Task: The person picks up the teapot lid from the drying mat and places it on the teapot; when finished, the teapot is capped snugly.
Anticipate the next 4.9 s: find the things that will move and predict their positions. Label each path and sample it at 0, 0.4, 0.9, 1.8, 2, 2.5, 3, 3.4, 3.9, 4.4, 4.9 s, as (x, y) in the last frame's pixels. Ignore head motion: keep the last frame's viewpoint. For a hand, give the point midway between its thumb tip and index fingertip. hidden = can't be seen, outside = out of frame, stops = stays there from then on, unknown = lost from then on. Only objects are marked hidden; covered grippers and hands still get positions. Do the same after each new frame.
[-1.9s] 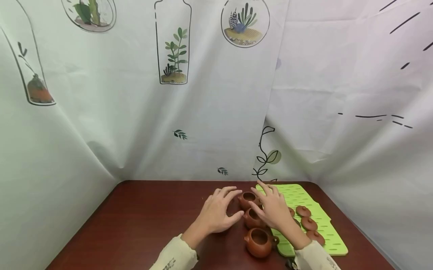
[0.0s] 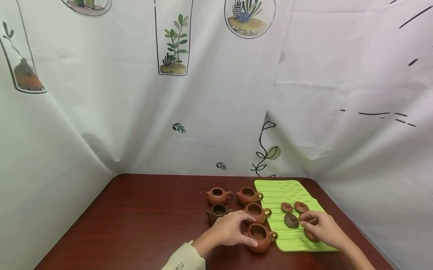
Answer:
large reddish-brown clay teapot lid: (312, 234) (312, 234) (313, 233) (312, 234) (311, 234) (304, 233) (293, 232) (286, 231) (282, 228) (274, 228) (264, 229)
right hand: (299, 225) (308, 229) (311, 233) (313, 235) (312, 235) (305, 234) (292, 233) (285, 232) (280, 229) (274, 228) (263, 229)

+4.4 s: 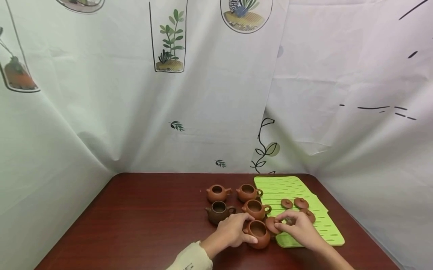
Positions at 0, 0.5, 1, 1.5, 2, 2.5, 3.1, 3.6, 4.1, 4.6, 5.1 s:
large reddish-brown clay teapot lid: (274, 225) (264, 226) (259, 228) stops
left hand: (255, 234) (256, 235) (255, 234) (256, 234) (255, 234) (255, 234) (255, 233) (254, 234) (246, 216) (247, 208) (250, 210)
right hand: (274, 225) (263, 226) (257, 226) (256, 228) (256, 229) (256, 229) (256, 229) (258, 228) (269, 224) (285, 217) (303, 211)

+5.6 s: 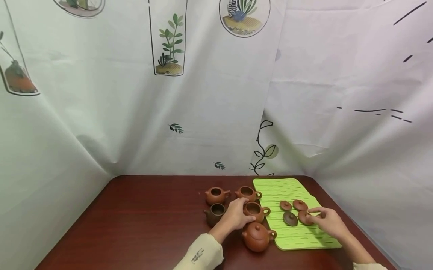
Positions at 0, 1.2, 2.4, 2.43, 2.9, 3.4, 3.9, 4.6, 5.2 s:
medium reddish-brown clay teapot lid: (306, 218) (305, 217) (300, 215) (300, 215) (294, 213) (288, 213) (282, 213) (271, 212) (265, 210)
right hand: (306, 217) (306, 219) (300, 216) (300, 216) (294, 214) (288, 214) (281, 214) (270, 212) (264, 211)

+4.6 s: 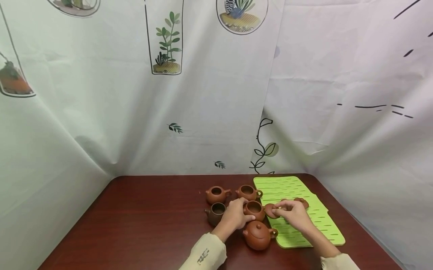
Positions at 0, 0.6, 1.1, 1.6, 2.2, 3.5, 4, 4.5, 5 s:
medium reddish-brown clay teapot lid: (272, 211) (266, 209) (261, 206) (258, 205) (256, 204) (253, 207) stops
right hand: (271, 211) (265, 209) (260, 207) (258, 206) (256, 205) (253, 206) stops

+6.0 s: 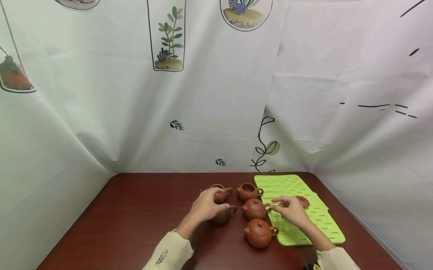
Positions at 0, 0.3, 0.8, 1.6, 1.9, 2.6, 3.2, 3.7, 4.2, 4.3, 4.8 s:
dark brown clay teapot lid: (294, 214) (294, 214) (294, 214) (292, 215) (292, 215) (284, 209) (273, 209) (264, 209) (259, 209) (257, 208) (246, 210)
left hand: (224, 200) (217, 207) (216, 212) stops
right hand: (270, 206) (276, 206) (285, 210) (292, 217) (291, 217) (283, 210) (272, 209) (262, 209) (256, 209) (254, 208) (243, 210)

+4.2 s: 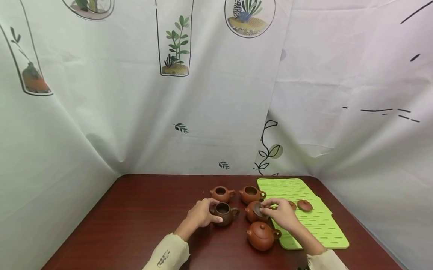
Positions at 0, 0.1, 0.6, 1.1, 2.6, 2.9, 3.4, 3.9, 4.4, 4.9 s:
dark brown clay teapot lid: (260, 210) (258, 209) (248, 210) (241, 210) (226, 208) (223, 207) stops
right hand: (258, 211) (256, 210) (246, 211) (239, 211) (224, 209) (220, 207) stops

